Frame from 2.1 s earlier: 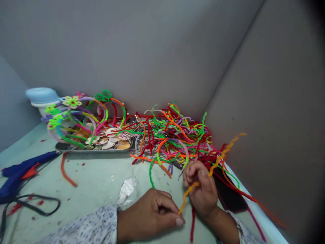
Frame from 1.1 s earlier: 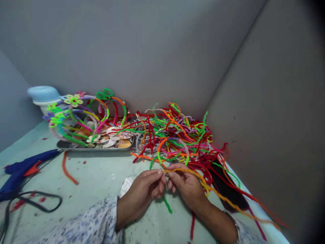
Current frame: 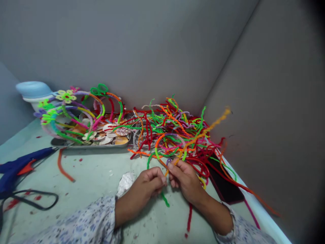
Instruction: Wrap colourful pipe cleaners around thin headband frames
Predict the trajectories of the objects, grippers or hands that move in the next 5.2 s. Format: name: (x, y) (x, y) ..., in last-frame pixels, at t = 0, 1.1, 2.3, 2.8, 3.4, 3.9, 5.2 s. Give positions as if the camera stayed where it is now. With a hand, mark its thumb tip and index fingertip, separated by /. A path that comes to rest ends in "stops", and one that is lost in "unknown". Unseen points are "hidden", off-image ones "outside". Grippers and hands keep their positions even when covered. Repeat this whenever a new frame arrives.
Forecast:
yellow-orange pipe cleaner: (194, 140) (195, 139) (181, 133) (182, 136) (177, 137) (180, 130) (181, 145)
left hand: (166, 180)/(163, 186) (164, 172)/(166, 178) (165, 174)/(165, 185) (164, 177)/(165, 187) (161, 184)/(162, 187) (165, 174)/(162, 185) (165, 178)/(167, 196)
right hand: (169, 164)/(171, 173) (171, 163)/(171, 171) (170, 161)/(172, 171) (170, 161)/(171, 171) (167, 163)/(169, 173) (168, 162)/(168, 171) (180, 153)/(181, 159)

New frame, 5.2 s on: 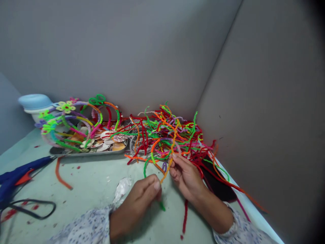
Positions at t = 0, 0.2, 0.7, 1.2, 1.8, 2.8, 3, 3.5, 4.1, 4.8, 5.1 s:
yellow-orange pipe cleaner: (173, 149) (168, 161) (174, 158) (174, 162) (174, 163) (176, 171) (167, 175) (170, 175) (159, 187) (163, 190) (161, 189)
left hand: (158, 181)/(160, 198) (159, 174)/(168, 186) (166, 182)/(164, 192) (167, 186)/(166, 193) (165, 187)/(168, 192) (162, 180)/(172, 187) (163, 180)/(172, 185) (169, 188)/(169, 194) (164, 179)/(167, 186) (169, 189)/(166, 196) (168, 187)/(166, 194)
right hand: (172, 156)/(173, 162) (171, 158)/(170, 164) (173, 159)/(174, 165) (174, 157)/(176, 165) (180, 150)/(178, 154) (178, 149)/(180, 157) (171, 154)/(173, 164) (172, 155)/(175, 163) (165, 163)/(162, 169) (178, 153)/(182, 162) (176, 152)/(180, 161)

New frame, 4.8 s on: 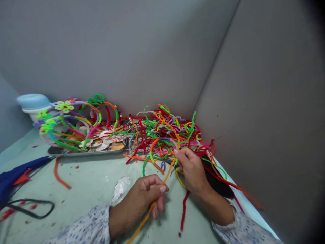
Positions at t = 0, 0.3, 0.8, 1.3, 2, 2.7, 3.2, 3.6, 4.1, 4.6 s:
yellow-orange pipe cleaner: (161, 188) (160, 187) (157, 191) (156, 188) (154, 193) (149, 189) (144, 193) (150, 194) (151, 192) (149, 191)
left hand: (167, 187)/(164, 194) (166, 185)/(164, 192) (164, 183)/(165, 190) (163, 183)/(160, 193) (162, 183)/(164, 189) (157, 186)/(157, 191) (160, 177)/(160, 183) (161, 180)/(160, 188) (161, 181)/(159, 189) (160, 178)/(161, 185)
right hand: (176, 152)/(180, 161) (174, 151)/(178, 159) (172, 157)/(168, 160) (168, 155)/(175, 165) (169, 158)/(163, 162) (166, 157)/(172, 168) (172, 156)/(166, 157) (169, 155)/(168, 163) (169, 154)/(171, 165) (168, 157)/(169, 164)

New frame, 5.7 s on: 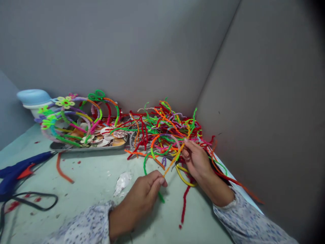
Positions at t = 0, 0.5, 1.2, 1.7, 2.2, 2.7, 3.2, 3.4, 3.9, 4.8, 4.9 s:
yellow-orange pipe cleaner: (158, 183) (167, 185) (155, 189) (149, 192) (146, 190) (146, 191) (142, 192) (142, 189) (144, 188) (140, 197) (140, 197)
left hand: (164, 178)/(166, 189) (168, 185)/(173, 191) (161, 168)/(165, 176) (163, 172)/(167, 180) (160, 169)/(162, 177) (161, 170)/(162, 177) (159, 167)/(161, 174) (159, 168)/(161, 174) (160, 169)/(161, 176) stops
right hand: (185, 139)/(188, 147) (192, 136)/(195, 141) (162, 159)/(162, 166) (169, 152)/(164, 156) (170, 152)/(171, 156) (170, 150)/(173, 159) (170, 152)/(168, 153) (170, 154)/(166, 155) (168, 152)/(173, 163) (166, 155)/(164, 161) (166, 155)/(167, 164)

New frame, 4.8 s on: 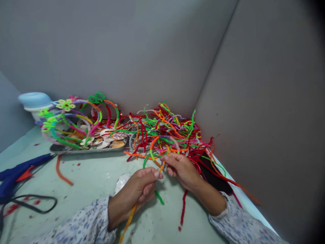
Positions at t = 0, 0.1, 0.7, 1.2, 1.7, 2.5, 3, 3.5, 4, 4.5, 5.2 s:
yellow-orange pipe cleaner: (139, 199) (139, 199) (145, 197) (138, 200) (146, 198) (143, 196) (145, 197) (141, 194) (142, 196) (146, 193) (144, 197)
left hand: (159, 171)/(162, 177) (159, 171)/(162, 178) (160, 175)/(159, 183) (158, 172)/(161, 178) (160, 175)/(159, 183) (160, 173)/(162, 179) (161, 178)/(159, 185) (159, 174)/(160, 181) (160, 172)/(160, 180) (160, 175)/(161, 181) (160, 176)/(162, 184)
right hand: (165, 156)/(163, 163) (165, 156)/(166, 165) (165, 158)/(172, 168) (164, 158)/(163, 167) (165, 159)/(172, 170) (173, 147)/(176, 157) (174, 152)/(182, 159) (177, 154)/(173, 148) (178, 146)/(182, 153) (188, 136)/(182, 140) (175, 148)/(172, 152)

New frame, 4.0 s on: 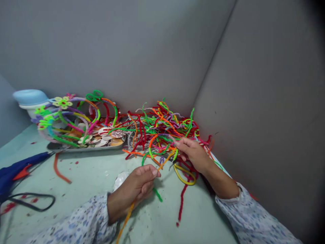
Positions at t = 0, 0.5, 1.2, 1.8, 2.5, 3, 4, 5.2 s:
yellow-orange pipe cleaner: (140, 193) (145, 190) (142, 194) (144, 192) (145, 193) (143, 193) (143, 193) (144, 182)
right hand: (176, 144)/(180, 151) (186, 134)/(180, 138) (173, 146)/(171, 150) (172, 145)/(175, 154) (168, 150)/(170, 160) (167, 149)/(171, 161) (163, 153)/(169, 166) (169, 147)/(169, 156)

